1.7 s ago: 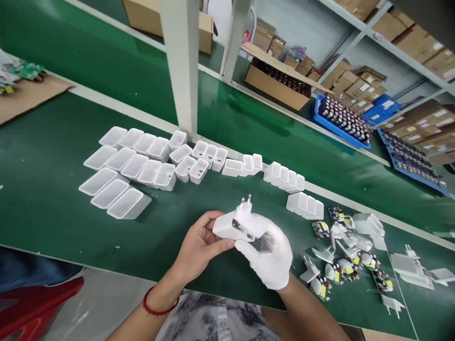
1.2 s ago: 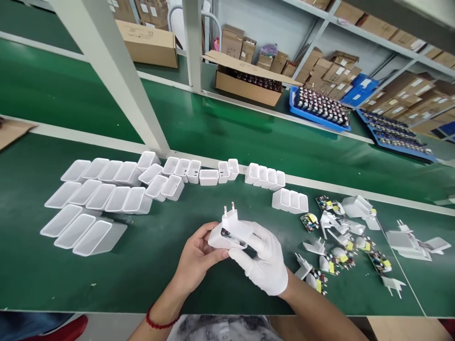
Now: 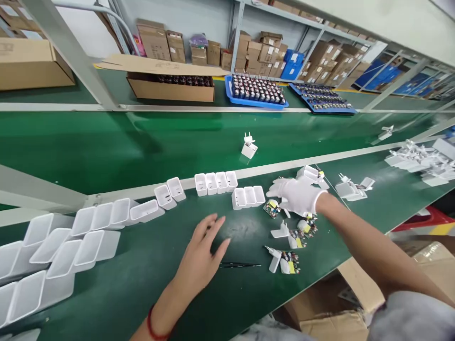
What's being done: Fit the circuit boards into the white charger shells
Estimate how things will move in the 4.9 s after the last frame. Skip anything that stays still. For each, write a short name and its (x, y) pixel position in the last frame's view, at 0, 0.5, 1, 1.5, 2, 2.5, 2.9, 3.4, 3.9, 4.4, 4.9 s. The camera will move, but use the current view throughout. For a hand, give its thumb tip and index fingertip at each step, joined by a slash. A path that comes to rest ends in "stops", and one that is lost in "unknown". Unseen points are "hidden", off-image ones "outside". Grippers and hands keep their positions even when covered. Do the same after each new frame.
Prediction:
white charger shell: (239, 198) (234, 196) (208, 228) (177, 267) (169, 282) (171, 290) (171, 285) (174, 284) (176, 286) (175, 286) (167, 296)
circuit board with plug cap: (272, 207) (273, 207) (278, 206) (189, 257) (192, 247) (140, 297) (130, 307) (125, 309) (123, 307) (158, 291) (142, 305)
left hand: (224, 240)/(225, 221) (238, 208)/(238, 207) (210, 243)/(211, 244) (171, 285)/(162, 263) (165, 297)/(151, 274) (159, 315)/(153, 278) (159, 305)/(155, 272) (158, 307)/(157, 270) (160, 307)/(155, 270) (160, 308)/(152, 269) (147, 327)/(148, 283)
right hand: (281, 201)/(267, 194) (280, 212)/(268, 202) (275, 215)/(271, 191) (203, 245)/(200, 229) (200, 244)/(198, 210) (133, 319)/(176, 221) (136, 326)/(170, 224) (154, 312)/(151, 244) (156, 309)/(142, 251) (151, 317)/(153, 247) (137, 323)/(141, 275)

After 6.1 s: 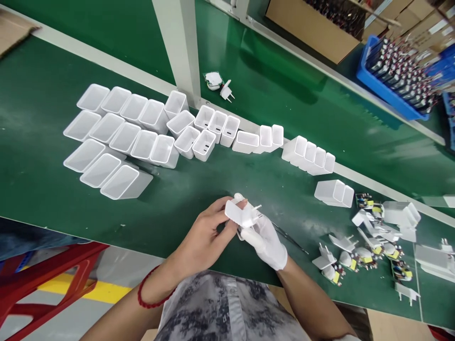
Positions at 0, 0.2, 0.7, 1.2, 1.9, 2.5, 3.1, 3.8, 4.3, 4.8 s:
white charger shell: (245, 224) (244, 223) (223, 207) (219, 205) (216, 205) (261, 187) (376, 145) (401, 167) stops
circuit board with plug cap: (245, 217) (243, 215) (216, 199) (207, 199) (207, 204) (268, 181) (386, 137) (412, 158) stops
white charger shell: (296, 150) (296, 150) (296, 150) (296, 150) (296, 150) (296, 150) (296, 150) (248, 189) (239, 209) (240, 213)
circuit board with plug cap: (214, 81) (214, 81) (214, 81) (214, 81) (214, 81) (214, 81) (214, 81) (376, 118) (263, 211) (246, 215)
left hand: (238, 218)/(251, 208) (237, 217)/(249, 206) (217, 207)/(226, 190) (184, 218)/(189, 199) (188, 217)/(194, 205) (209, 212)/(215, 201) (295, 170)/(304, 154) (253, 198)/(255, 187) (237, 219)/(238, 195) (234, 225)/(237, 200)
right hand: (239, 228)/(231, 208) (237, 218)/(228, 204) (226, 223)/(219, 206) (226, 207)/(218, 192) (220, 198)/(217, 191) (271, 187)/(266, 172) (371, 138)/(387, 131) (323, 132)/(331, 125) (270, 220)/(270, 205) (252, 221)/(256, 217)

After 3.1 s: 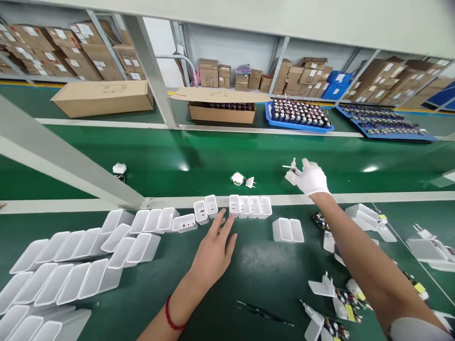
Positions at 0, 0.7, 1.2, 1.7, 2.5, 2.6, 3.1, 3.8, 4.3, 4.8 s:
white charger shell: (294, 177) (308, 196) stops
circuit board with plug cap: (293, 170) (306, 188) stops
white charger shell: (234, 205) (191, 279) (182, 316) (181, 322) (167, 328) (169, 326) (165, 339) (211, 275) (211, 262) (196, 273)
circuit board with plug cap: (238, 179) (256, 175) (220, 288) (213, 300) (208, 298) (215, 296) (212, 279) (246, 233) (254, 230) (229, 241)
left hand: (232, 234)/(235, 216) (195, 290)/(195, 276) (185, 328)/(182, 293) (188, 337)/(185, 297) (186, 335)/(180, 297) (188, 334)/(182, 296) (186, 333)/(183, 296) outside/(175, 327) outside/(175, 325) outside/(177, 323)
right hand: (290, 171)/(298, 161) (250, 184)/(256, 174) (197, 324)/(191, 305) (191, 329)/(193, 321) outside/(171, 337) outside/(181, 335) (186, 328)/(179, 297) (236, 264)/(228, 245) (229, 258)/(220, 237) (224, 254)/(226, 236)

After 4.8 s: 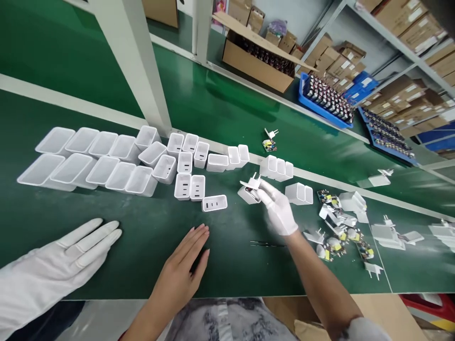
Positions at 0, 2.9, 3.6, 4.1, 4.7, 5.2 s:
white charger shell: (249, 194) (367, 179) stops
circuit board with plug cap: (253, 189) hidden (373, 175) stops
white charger shell: (215, 203) (206, 232) (212, 234) (224, 239) (228, 240) (231, 232)
circuit board with plug cap: (269, 145) (317, 156) (256, 239) (248, 242) (252, 221) (255, 223)
left hand: (205, 253)/(213, 230) (205, 242)/(202, 240) (213, 252)/(215, 231) (227, 247)/(223, 219) (238, 255)/(216, 238) (234, 243)/(233, 219)
right hand: (260, 192)/(257, 181) (326, 151)/(330, 137) (270, 235)/(251, 199) (258, 253)/(274, 196) (262, 226)/(265, 195) (267, 220)/(261, 198)

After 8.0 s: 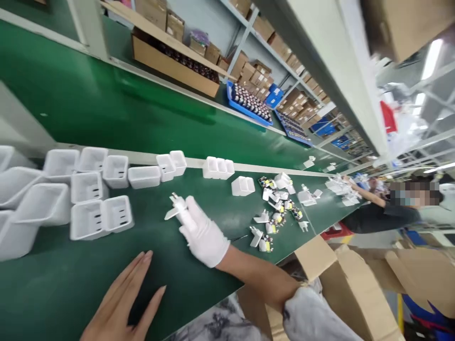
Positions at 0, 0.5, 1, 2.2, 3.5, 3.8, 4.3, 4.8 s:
white charger shell: (183, 212) (183, 213) (184, 213) (219, 198) (272, 156) stops
circuit board with plug cap: (178, 207) (184, 207) (184, 207) (221, 181) (271, 151) stops
white charger shell: (118, 214) (118, 214) (118, 214) (118, 214) (118, 214) (118, 214) (118, 214) (141, 220)
circuit board with plug cap: (270, 227) (270, 227) (270, 227) (270, 227) (270, 227) (270, 227) (270, 226) (286, 223)
right hand: (186, 226)/(182, 199) (189, 221)/(186, 195) (193, 220)/(188, 199) (228, 188)/(219, 184) (282, 216)/(270, 204) (279, 234)/(267, 215) (271, 227)/(262, 212) (295, 219)/(268, 206)

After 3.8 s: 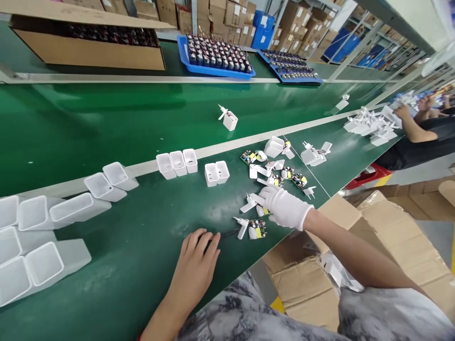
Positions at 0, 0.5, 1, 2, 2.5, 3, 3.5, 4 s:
white charger shell: (55, 262) (55, 262) (77, 262) (139, 280) (155, 265) stops
circuit board with plug cap: (260, 207) (261, 207) (253, 218) (123, 280) (126, 279) (112, 286) (104, 289) (93, 294)
left hand: (214, 249)/(220, 236) (64, 286)/(37, 277) (71, 288)/(83, 279) (152, 300)/(106, 282) (146, 286)/(135, 260) stops
right hand: (270, 216)/(253, 198) (263, 207)/(250, 194) (262, 212)/(234, 198) (126, 305)/(138, 230) (132, 297)/(127, 244) (129, 299)/(104, 256) (127, 300)/(94, 254) (126, 295)/(68, 270)

